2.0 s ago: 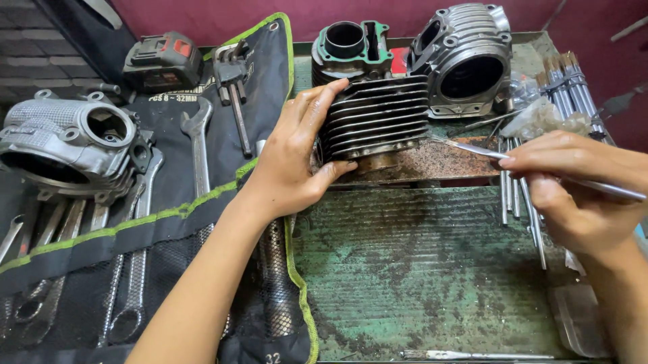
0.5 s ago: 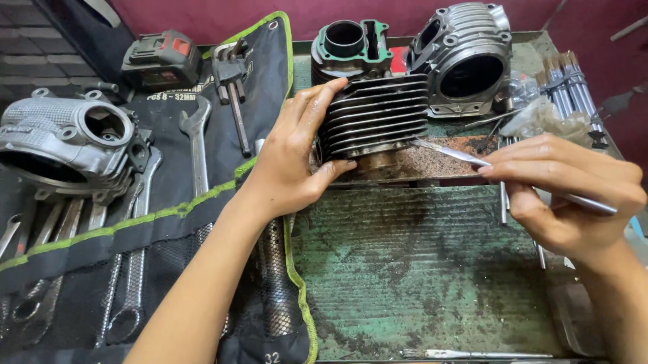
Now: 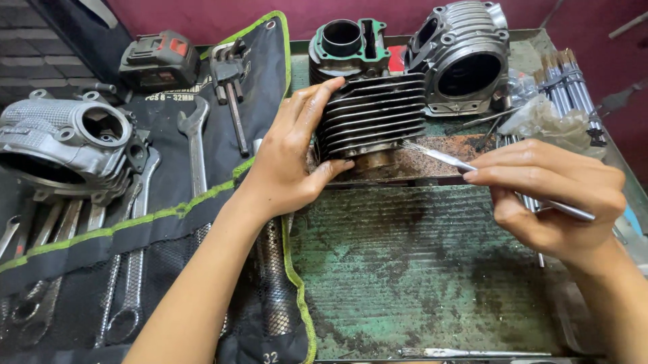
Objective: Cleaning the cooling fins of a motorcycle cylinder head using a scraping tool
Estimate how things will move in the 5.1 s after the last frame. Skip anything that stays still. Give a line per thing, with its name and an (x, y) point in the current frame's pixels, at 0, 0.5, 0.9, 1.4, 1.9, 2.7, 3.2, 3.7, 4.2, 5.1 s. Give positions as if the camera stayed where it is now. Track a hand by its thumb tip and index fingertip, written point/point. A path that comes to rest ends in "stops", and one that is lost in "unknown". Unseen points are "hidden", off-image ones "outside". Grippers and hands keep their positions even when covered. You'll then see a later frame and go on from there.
thin silver-handled brush: (498, 180) (498, 184) (506, 179) (506, 180) (504, 181) (506, 180) (507, 183) (510, 184) (512, 189) (519, 181)
left hand: (351, 162)/(339, 83) (351, 162)/(339, 82) (349, 163)/(339, 83) (350, 162)/(340, 84) (350, 164)/(340, 84) (351, 164)/(341, 84) (349, 166)/(341, 86) (349, 169)/(344, 89) (350, 176)/(345, 95) (351, 175)/(345, 96)
right hand: (497, 180)/(472, 178) (495, 184)/(469, 182) (502, 181)/(481, 179) (503, 183)/(481, 181) (498, 182)/(478, 182) (500, 179)/(480, 182) (500, 180)/(479, 182) (504, 186)/(482, 186) (505, 192)/(479, 193) (508, 178)/(491, 173)

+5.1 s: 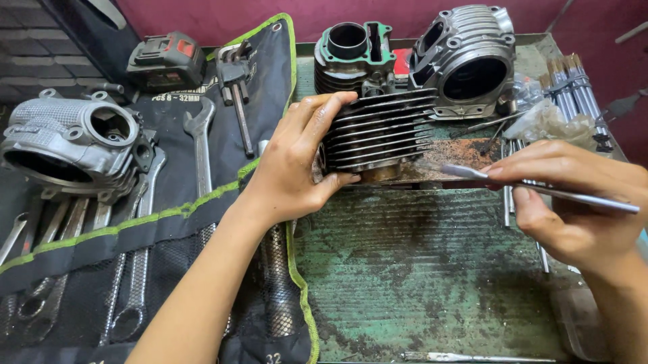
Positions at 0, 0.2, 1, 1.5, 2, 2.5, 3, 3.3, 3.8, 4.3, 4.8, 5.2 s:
thin silver-handled brush: (525, 185) (526, 191) (521, 189) (521, 186) (524, 185) (524, 185) (527, 183) (526, 181) (521, 184) (512, 195) stops
right hand: (514, 182)/(497, 177) (511, 184)/(495, 181) (505, 178)/(490, 180) (508, 173)/(490, 175) (510, 172)/(497, 174) (513, 171)/(497, 173) (513, 170)/(498, 170) (511, 168)/(498, 169) (507, 173)/(493, 174) (502, 190)/(484, 191) (502, 183)/(485, 185) (500, 184)/(481, 185)

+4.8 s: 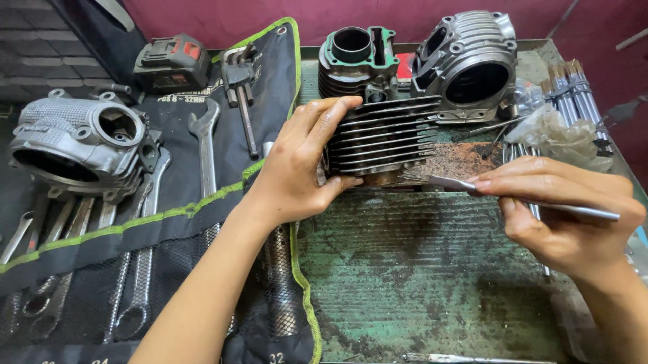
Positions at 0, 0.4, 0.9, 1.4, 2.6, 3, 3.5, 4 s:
thin silver-handled brush: (511, 196) (509, 199) (506, 204) (505, 209) (501, 207) (503, 207) (496, 216) (496, 215)
right hand: (502, 187)/(486, 189) (501, 188)/(482, 189) (498, 194)/(474, 196) (493, 199)/(473, 201) (486, 202)/(470, 199) (490, 200)/(471, 195) (478, 213)/(463, 204) (478, 212)/(463, 202)

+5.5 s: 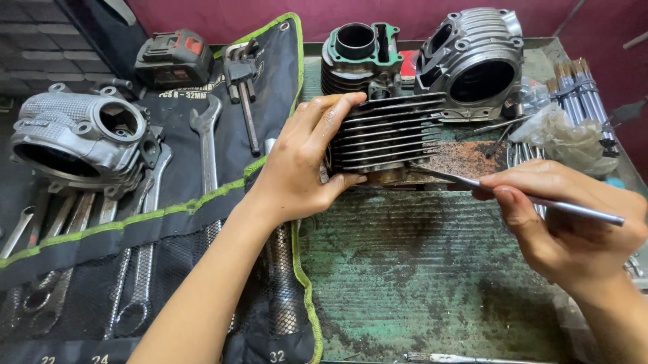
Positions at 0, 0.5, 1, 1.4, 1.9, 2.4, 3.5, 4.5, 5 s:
thin silver-handled brush: (516, 193) (517, 201) (514, 203) (509, 204) (507, 203) (515, 204) (521, 201) (540, 202) (525, 204)
left hand: (361, 177)/(358, 98) (363, 178)/(358, 98) (362, 178)/(359, 98) (359, 175)/(358, 97) (361, 175)/(359, 96) (361, 176)/(358, 97) (353, 177)/(357, 98) (350, 170)/(354, 84) (351, 171)/(356, 87)
right hand: (503, 182)/(492, 181) (502, 190)/(491, 191) (501, 194)/(493, 193) (495, 198)/(488, 192) (494, 201)/(483, 189) (499, 197)/(490, 188) (501, 194)/(492, 187) (522, 190)/(508, 188) (509, 196)/(498, 191)

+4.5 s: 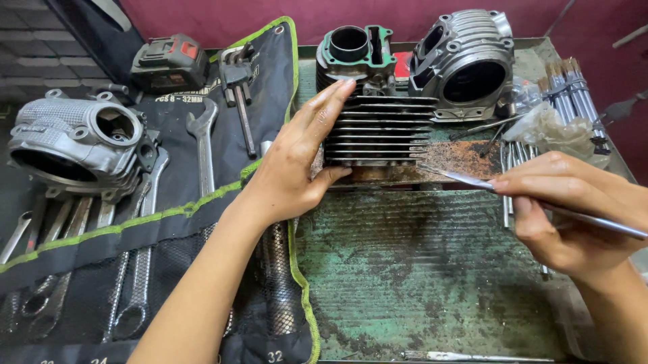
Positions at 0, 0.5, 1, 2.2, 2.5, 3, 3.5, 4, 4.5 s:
thin silver-handled brush: (532, 200) (516, 202) (520, 206) (507, 215) (506, 214) (494, 218) (505, 214) (514, 209) (512, 211)
right hand: (514, 188)/(500, 186) (501, 195)/(490, 190) (502, 195)/(488, 193) (489, 199)/(479, 196) (487, 209)/(475, 196) (481, 215)/(467, 202) (487, 206)/(475, 196) (497, 195)/(483, 193) (495, 204)/(481, 195)

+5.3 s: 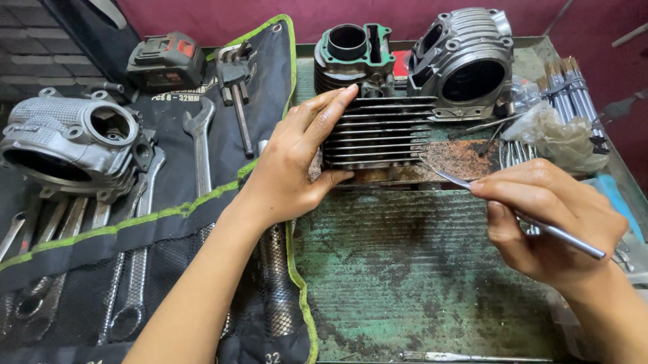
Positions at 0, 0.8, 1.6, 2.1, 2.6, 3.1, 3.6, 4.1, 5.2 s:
thin silver-handled brush: (511, 207) (485, 216) (497, 218) (496, 214) (498, 216) (498, 215) (501, 214) (501, 217) (506, 214)
right hand: (493, 200)/(479, 191) (476, 216)/(455, 201) (480, 216)/(465, 206) (481, 208)/(463, 199) (485, 213)/(467, 203) (482, 207)/(464, 201) (486, 210)/(467, 201) (482, 213)/(468, 205) (488, 209)/(474, 201)

